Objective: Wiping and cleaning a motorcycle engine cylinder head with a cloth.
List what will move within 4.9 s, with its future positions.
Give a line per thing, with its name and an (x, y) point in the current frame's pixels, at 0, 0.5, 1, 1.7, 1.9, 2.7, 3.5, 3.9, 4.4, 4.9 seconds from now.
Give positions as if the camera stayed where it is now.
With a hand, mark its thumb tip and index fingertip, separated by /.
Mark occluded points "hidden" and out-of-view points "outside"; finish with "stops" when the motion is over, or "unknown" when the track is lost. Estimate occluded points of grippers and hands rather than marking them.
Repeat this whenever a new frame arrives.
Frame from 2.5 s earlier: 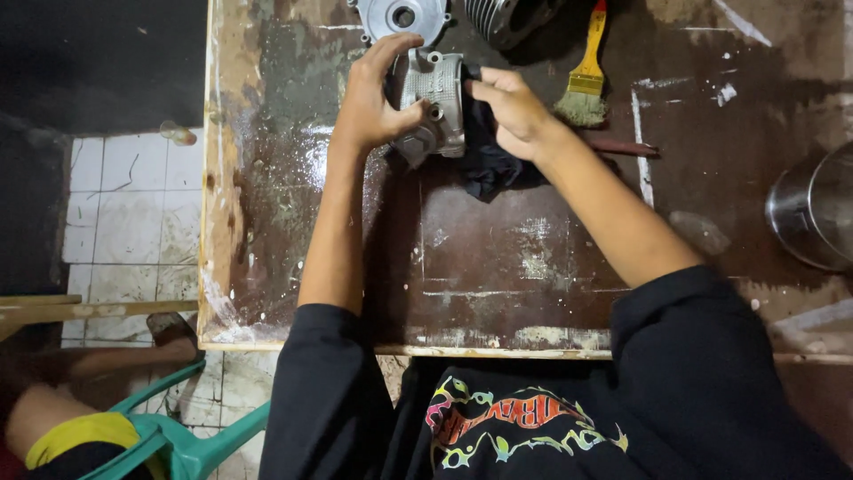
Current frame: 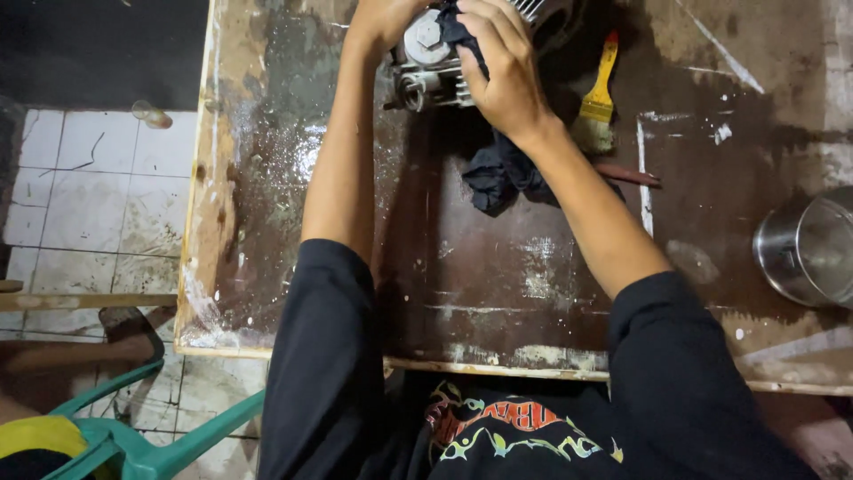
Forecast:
silver engine cylinder head: hidden (428, 40) (422, 45) (411, 47) (421, 33) (418, 33) (417, 37) (411, 27) stops
dark cleaning cloth: (498, 157) (486, 148) (485, 148) (495, 151) (500, 127) (496, 134) (488, 139) (483, 151) (483, 153) (494, 138)
right hand: (464, 48)/(462, 13) (455, 95)/(458, 92) (451, 52)/(459, 39) (421, 55)/(411, 44) (463, 35)/(458, 20) (472, 52)/(468, 32) (478, 33)/(474, 15) (439, 54)/(433, 38) (425, 63)/(410, 55) (478, 7)/outside

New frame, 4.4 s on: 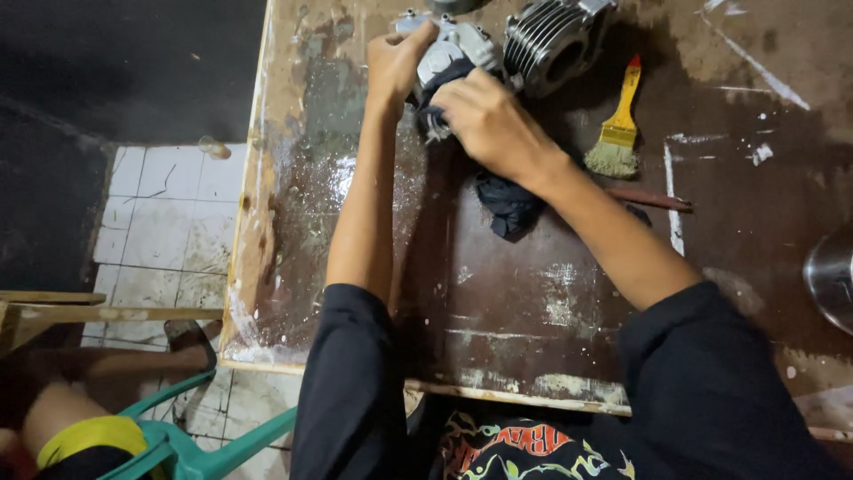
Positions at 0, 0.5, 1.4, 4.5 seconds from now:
silver engine cylinder head: (444, 64) (446, 67) (439, 57) (410, 125)
dark cleaning cloth: (504, 189) (516, 174) (535, 130) (527, 167)
left hand: (429, 24)/(433, 34) (408, 19)/(414, 28) (466, 58)/(449, 36) (383, 91)/(378, 93)
right hand: (451, 105)/(437, 99) (503, 54)/(490, 33) (565, 86)/(564, 51) (561, 144)/(572, 140)

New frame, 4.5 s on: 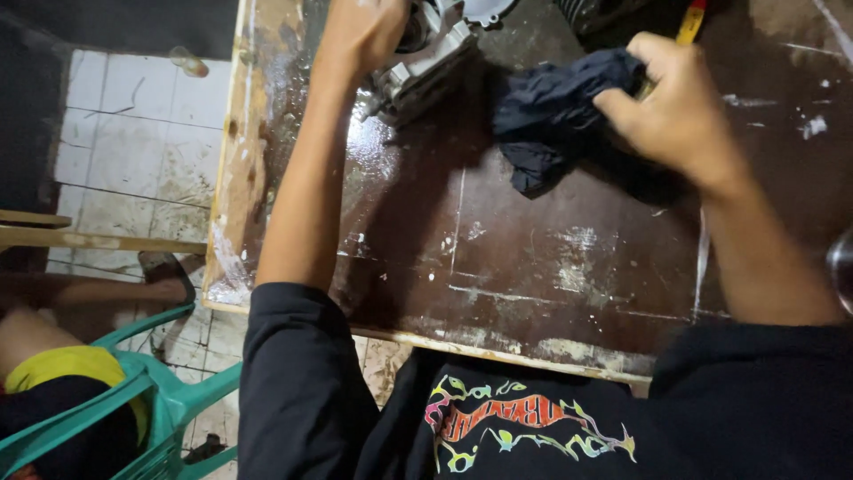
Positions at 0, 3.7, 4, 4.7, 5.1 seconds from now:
silver engine cylinder head: (424, 56) hidden (416, 54) (415, 40) (418, 52)
dark cleaning cloth: (560, 117) (532, 113) (509, 114) (497, 108) (520, 77)
right hand: (605, 92)/(618, 87) (452, 131)/(439, 103) (461, 124)/(449, 102) (435, 153)/(430, 138) (492, 82)/(500, 83)

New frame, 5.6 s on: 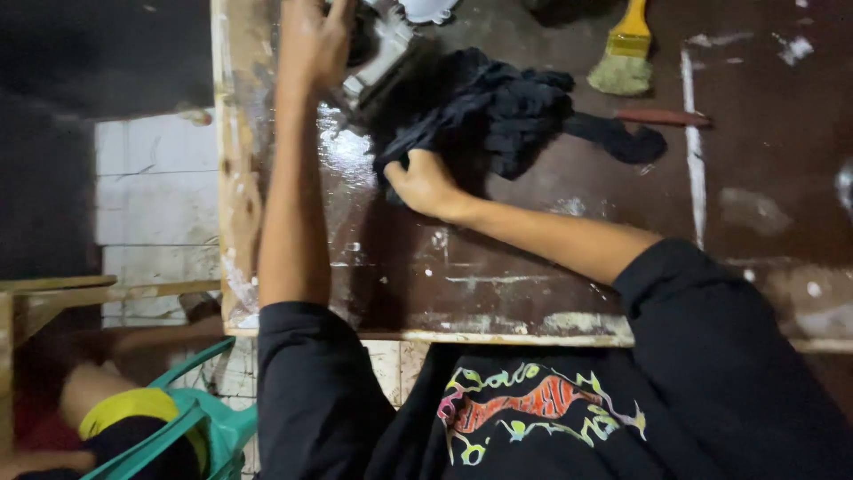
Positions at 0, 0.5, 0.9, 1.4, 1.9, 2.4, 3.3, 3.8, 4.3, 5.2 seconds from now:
silver engine cylinder head: (376, 56) (366, 57) (361, 55) (359, 77) (385, 73) (391, 71) (383, 43) (373, 64) (372, 67) (354, 42)
dark cleaning cloth: (482, 113) (488, 111) (518, 130) (564, 133) (464, 110) (472, 106) (432, 100) (518, 72) (494, 72) (385, 67)
left hand: outside (376, 131)/(297, 13) (385, 93)/(316, 13) (335, 69)/(312, 40) (381, 74)/(356, 29) (390, 69)/(350, 14) (308, 26)/(324, 18) (287, 18)/(328, 18) (286, 19)/(328, 19) (284, 44)/(321, 28)
right hand: (395, 160)/(408, 164) (411, 165)/(409, 162) (538, 189)/(541, 174) (539, 167)/(540, 130) (440, 156)/(426, 110) (406, 146)/(401, 126) (415, 104)/(406, 81) (492, 93)/(509, 91) (497, 94)/(503, 93) (373, 125)/(361, 90)

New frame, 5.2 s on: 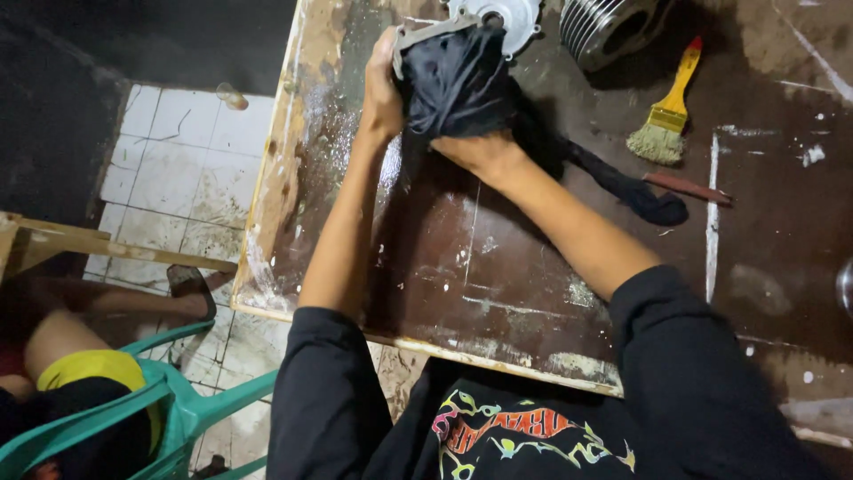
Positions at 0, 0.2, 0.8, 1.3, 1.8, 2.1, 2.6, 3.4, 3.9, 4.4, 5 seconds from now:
silver engine cylinder head: (443, 60) (444, 62) (439, 58) (447, 54) (453, 50) (454, 65) (444, 73) (445, 80) (488, 70) (492, 60) (491, 70)
dark cleaning cloth: (461, 88) (474, 105) (449, 85) (494, 45) (518, 105) (530, 58) (503, 87) (468, 131) (500, 146) (518, 139) (552, 109)
left hand: (385, 46)/(415, 42) (381, 48)/(407, 38) (382, 52)/(403, 45) (441, 21)/(450, 26) (396, 1)/(407, 22) (393, 43)/(406, 37) (389, 46)/(411, 65) (376, 57)/(406, 71) (441, 47)/(449, 59) (463, 43)/(460, 61) (458, 36)/(460, 46)
right hand: (436, 137)/(434, 103) (449, 123)/(445, 103) (421, 108)/(413, 74) (477, 104)/(473, 81) (508, 75)/(510, 59) (505, 61)/(507, 53) (481, 102)/(479, 94) (438, 138)/(433, 122) (473, 136)/(475, 128) (496, 141)/(491, 140) (561, 129)/(555, 127)

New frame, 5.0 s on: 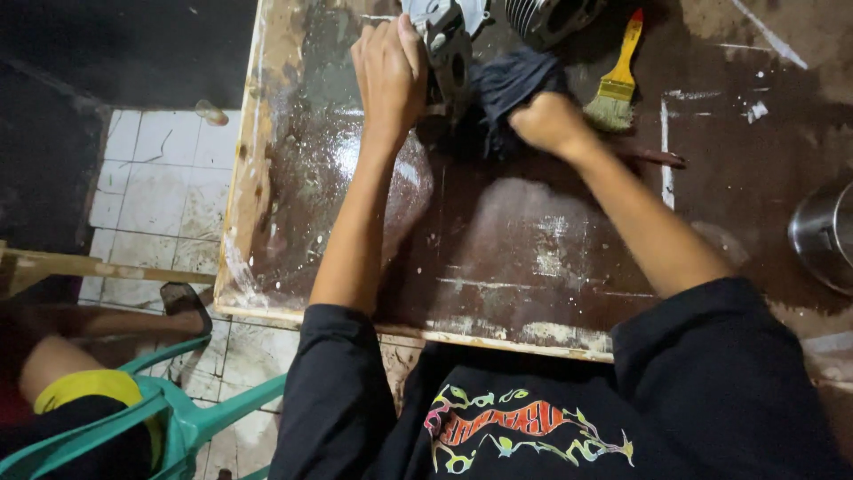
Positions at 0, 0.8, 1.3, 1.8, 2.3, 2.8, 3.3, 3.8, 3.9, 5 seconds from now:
silver engine cylinder head: (443, 56) (439, 48) (446, 73) (452, 78) (414, 72) (385, 90) (379, 84) (382, 77) (389, 77) (424, 94)
dark cleaning cloth: (509, 93) (476, 139) (507, 135) (528, 151) (523, 152) (516, 138) (450, 127) (442, 108) (466, 106) (485, 88)
left hand: (407, 24)/(412, 34) (417, 31)/(420, 42) (406, 27)/(413, 33) (431, 29)/(422, 29) (367, 49)/(369, 63) (322, 85)/(338, 103) (323, 73)/(337, 95) (362, 10)/(346, 29) (362, 12)/(353, 51) (418, 21)/outside
right hand: (520, 112)/(514, 111) (445, 140)/(448, 138) (517, 146)/(523, 149) (538, 169)/(552, 171) (537, 168)/(543, 163) (529, 143)/(540, 136) (411, 124)/(396, 93) (432, 97)/(422, 77) (457, 93)/(452, 80) (481, 75)/(488, 78)

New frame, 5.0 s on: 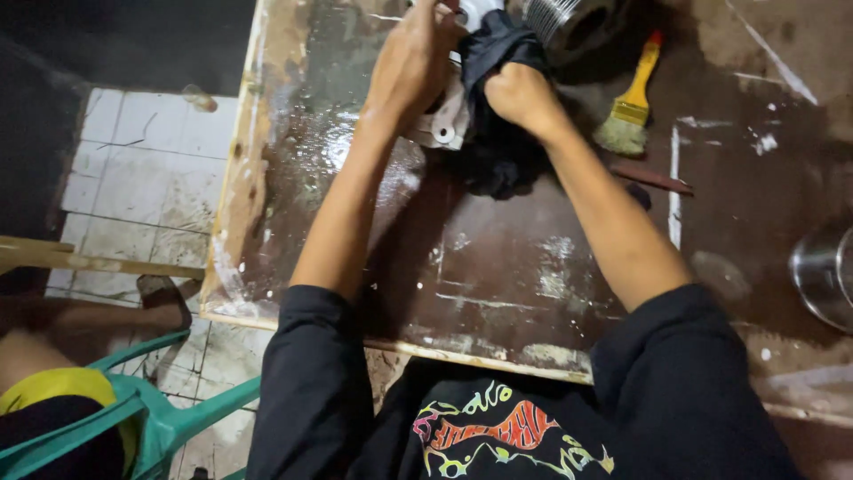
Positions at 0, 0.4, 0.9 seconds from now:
silver engine cylinder head: (440, 100) (443, 83) (423, 83)
dark cleaning cloth: (498, 93) (507, 97) (487, 59)
left hand: (440, 24)/(441, 1) (401, 13)/(399, 6) (483, 126)/(383, 51)
right hand: (495, 81)/(502, 83) (537, 28)/(534, 30) (474, 68)/(467, 59)

